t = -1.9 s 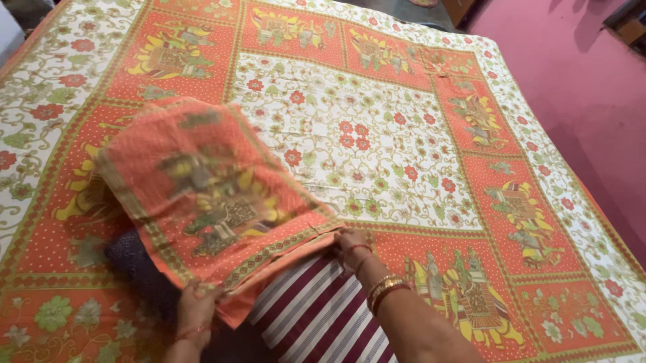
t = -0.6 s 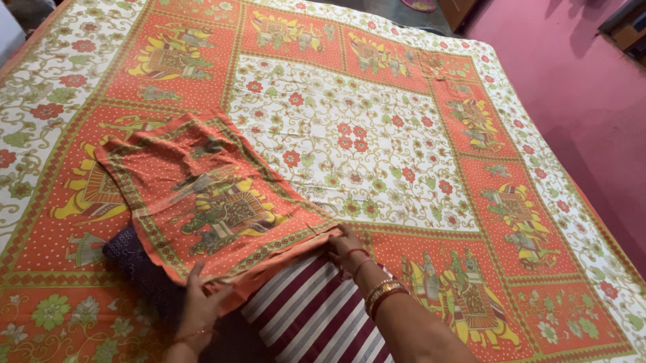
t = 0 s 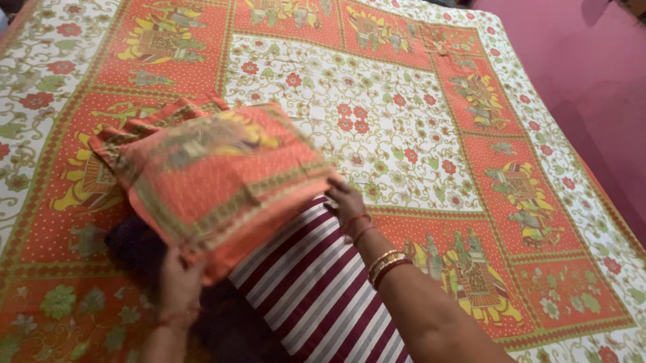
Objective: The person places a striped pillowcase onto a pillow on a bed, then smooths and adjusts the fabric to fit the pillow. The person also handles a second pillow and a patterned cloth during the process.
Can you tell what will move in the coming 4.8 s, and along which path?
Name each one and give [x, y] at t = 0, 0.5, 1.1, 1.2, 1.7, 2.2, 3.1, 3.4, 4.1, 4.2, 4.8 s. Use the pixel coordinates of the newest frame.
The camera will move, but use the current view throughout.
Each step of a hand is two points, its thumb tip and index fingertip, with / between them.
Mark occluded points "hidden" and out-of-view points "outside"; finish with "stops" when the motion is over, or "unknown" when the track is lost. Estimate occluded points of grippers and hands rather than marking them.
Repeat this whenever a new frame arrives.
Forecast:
orange elephant-print pillowcase: [210, 171] [205, 180] [201, 174] [203, 174] [195, 181] [193, 181] [201, 191] [203, 187] [204, 179] [200, 176] [202, 187]
maroon and white striped pillow: [318, 292] [325, 296] [354, 299] [355, 301] [351, 324] [333, 347] [324, 356] [323, 354] [333, 330] [329, 331] [328, 333]
left hand: [210, 251]/[191, 232] [239, 288]/[225, 299] [236, 263]/[185, 254] [244, 266]/[217, 241] [241, 270]/[243, 265] [246, 312]/[244, 285] [270, 309]/[266, 286] [279, 298]/[270, 270] [235, 276]/[221, 255] [234, 276]/[221, 262] [234, 311]/[209, 314]
right hand: [329, 188]/[328, 178] [333, 236]/[345, 226] [250, 322]/[267, 249] [243, 335]/[263, 256] [274, 325]/[265, 291] outside [299, 278]/[320, 251] [311, 273]/[335, 258] [348, 261]/[345, 252] [350, 263]/[345, 253] [356, 265]/[348, 251]

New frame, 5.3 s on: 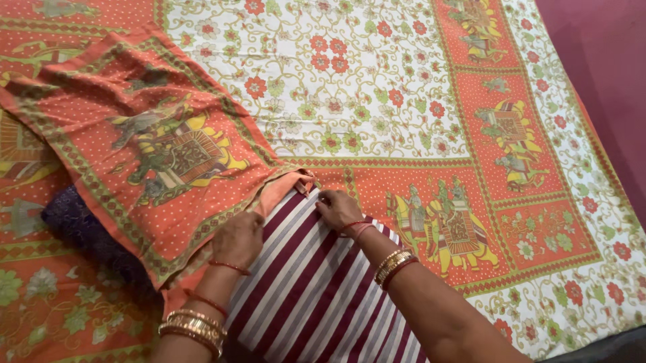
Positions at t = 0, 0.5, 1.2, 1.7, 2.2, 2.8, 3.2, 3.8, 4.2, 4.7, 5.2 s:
maroon and white striped pillow: [318, 292] [316, 282] [318, 288] [320, 288] [322, 276] [328, 278] [317, 293] [313, 321] [319, 322] [309, 297] [314, 285]
left hand: [259, 227]/[260, 225] [265, 195]/[265, 191] [270, 164]/[268, 161] [285, 202]/[284, 192] [264, 187]/[263, 191] [270, 185]/[265, 187] [196, 245]/[194, 245] [154, 252]/[153, 246] [180, 257]/[176, 271] [155, 245]/[117, 243] [96, 244]/[87, 246]
right hand: [318, 203]/[321, 197] [304, 169]/[305, 166] [295, 173]/[290, 169] [304, 182]/[305, 176] [298, 205]/[323, 193] [353, 251]/[352, 217] [351, 247]/[359, 218] [359, 285]/[355, 262] [371, 286]/[363, 265] [352, 256]/[342, 233] [334, 228]/[332, 215]

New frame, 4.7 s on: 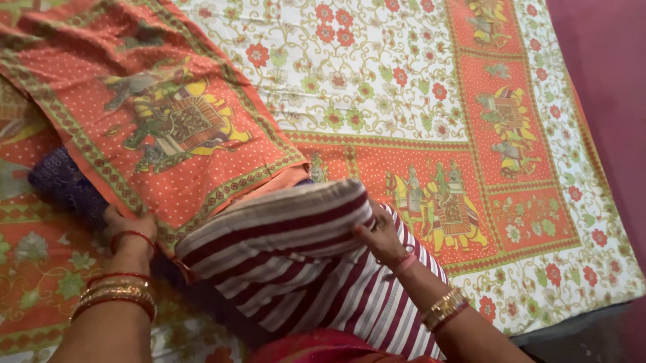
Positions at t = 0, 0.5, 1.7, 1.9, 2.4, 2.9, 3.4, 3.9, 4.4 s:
orange elephant-print pillowcase: [156, 111] [155, 120] [163, 110] [160, 104] [164, 112] [161, 107] [160, 105] [165, 100] [170, 109]
maroon and white striped pillow: [313, 267] [315, 256] [333, 258] [331, 246] [330, 239] [325, 235] [320, 237] [314, 234] [307, 247]
left hand: [153, 211]/[114, 207] [94, 206]/[84, 208] [283, 182]/[274, 175] [274, 173]/[267, 165] [277, 175]/[281, 167] [273, 150]/[270, 154] [274, 137]/[269, 136] [281, 129]/[278, 131] [296, 173]/[291, 167]
right hand: [357, 229]/[346, 207] [339, 202]/[336, 190] [345, 242]/[342, 205] [325, 229]/[331, 189] [322, 233]/[334, 185] [320, 192]/[323, 162] [307, 195]/[314, 164] [305, 176]/[310, 155] [308, 157]/[309, 143]

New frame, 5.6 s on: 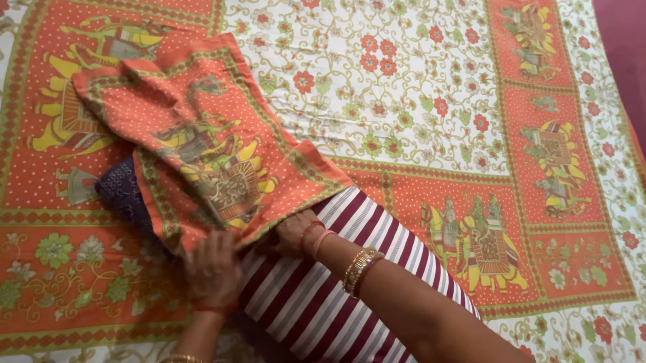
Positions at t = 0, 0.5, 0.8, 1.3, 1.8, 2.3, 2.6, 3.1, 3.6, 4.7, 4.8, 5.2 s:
orange elephant-print pillowcase: [207, 151] [219, 144] [206, 145] [213, 158] [229, 163] [219, 167] [222, 154] [236, 148] [247, 148] [255, 163] [256, 171] [237, 189]
maroon and white striped pillow: [353, 287] [353, 277] [349, 273] [364, 290] [364, 290] [364, 290] [364, 290] [389, 285] [432, 284] [410, 300] [408, 314] [395, 349]
left hand: [234, 248]/[228, 232] [204, 252]/[187, 243] [227, 274]/[222, 266] [255, 294]/[257, 289] [263, 297]/[270, 293] [252, 306]/[255, 299] [263, 294]/[263, 285] [355, 207]/[356, 187] [384, 209]/[380, 197] [290, 265]/[284, 254] [270, 274]/[265, 268] [271, 310]/[268, 295]
right hand: [267, 251]/[267, 227] [242, 291]/[231, 240] [249, 258]/[240, 216] [293, 226]/[291, 220] [366, 188]/[361, 182] [355, 167]/[352, 166] [375, 195]/[373, 189] [364, 217]/[377, 200] [358, 232]/[367, 203] [314, 265]/[327, 229] [309, 275]/[321, 237] [304, 289]/[317, 251]

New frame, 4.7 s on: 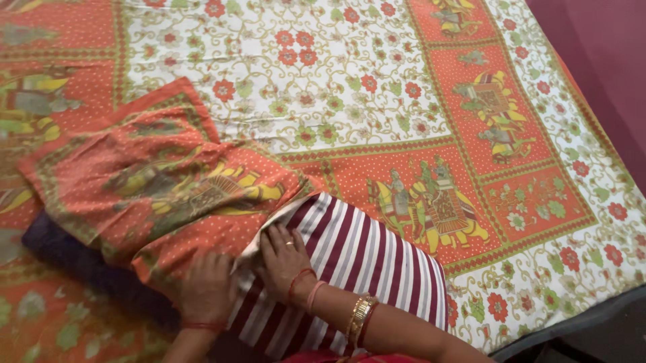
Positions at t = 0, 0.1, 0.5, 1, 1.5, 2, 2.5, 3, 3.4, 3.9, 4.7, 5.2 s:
orange elephant-print pillowcase: [172, 187] [176, 194] [160, 217] [158, 222] [158, 216] [157, 234] [171, 225] [172, 224] [184, 217] [190, 209] [206, 202] [204, 197]
maroon and white striped pillow: [333, 272] [335, 285] [322, 321] [312, 344] outside outside [344, 323] [345, 313] [351, 294] [365, 283] [348, 284] [349, 273]
left hand: [236, 275]/[227, 265] [218, 289]/[212, 285] [229, 323]/[221, 310] [223, 328]/[219, 315] [215, 307]/[207, 300] [258, 312]/[258, 301] [259, 332]/[261, 328] [257, 319]/[234, 302] [286, 310]/[280, 308] [310, 262]/[309, 255] [297, 282]/[296, 269] [324, 208]/[318, 188]
right hand: [259, 268]/[263, 230] [257, 279]/[260, 239] [255, 293]/[260, 254] [234, 357]/[227, 314] [254, 303]/[244, 272] [247, 287]/[255, 257] [254, 294]/[258, 275] [259, 345]/[263, 298] [274, 319]/[268, 294] [305, 227]/[300, 222] [326, 208]/[322, 200] [327, 214]/[336, 202]

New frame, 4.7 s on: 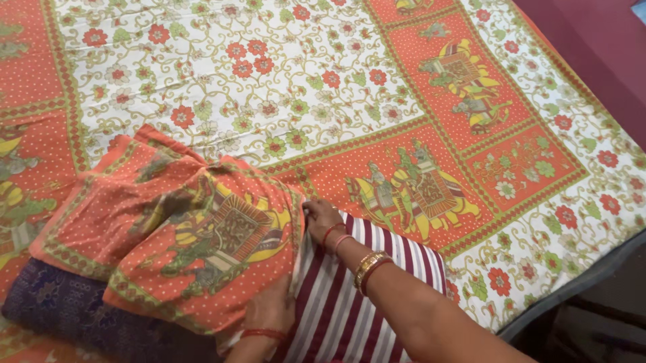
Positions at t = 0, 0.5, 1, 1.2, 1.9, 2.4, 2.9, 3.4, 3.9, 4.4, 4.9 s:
orange elephant-print pillowcase: [182, 232] [176, 228] [142, 227] [69, 284] outside outside outside [114, 337] [114, 332] [144, 306] [138, 310]
maroon and white striped pillow: [333, 292] [336, 290] [325, 287] [316, 325] outside outside outside [302, 349] [285, 298] [304, 280] [296, 295]
left hand: [288, 295]/[286, 282] [303, 215]/[294, 196] [257, 208]/[232, 193] [227, 273]/[186, 250] [180, 323]/[170, 311] [229, 325]/[225, 306] outside outside/[219, 350] [267, 324]/[240, 301] [259, 312]/[257, 308] outside
right hand: [309, 213]/[304, 206] [311, 219]/[321, 204] [272, 240]/[263, 222] [252, 315]/[243, 305] outside/[194, 347] outside outside/[205, 345] [261, 308]/[263, 283] [259, 298]/[249, 269] [274, 315]/[266, 287] outside/[244, 324]

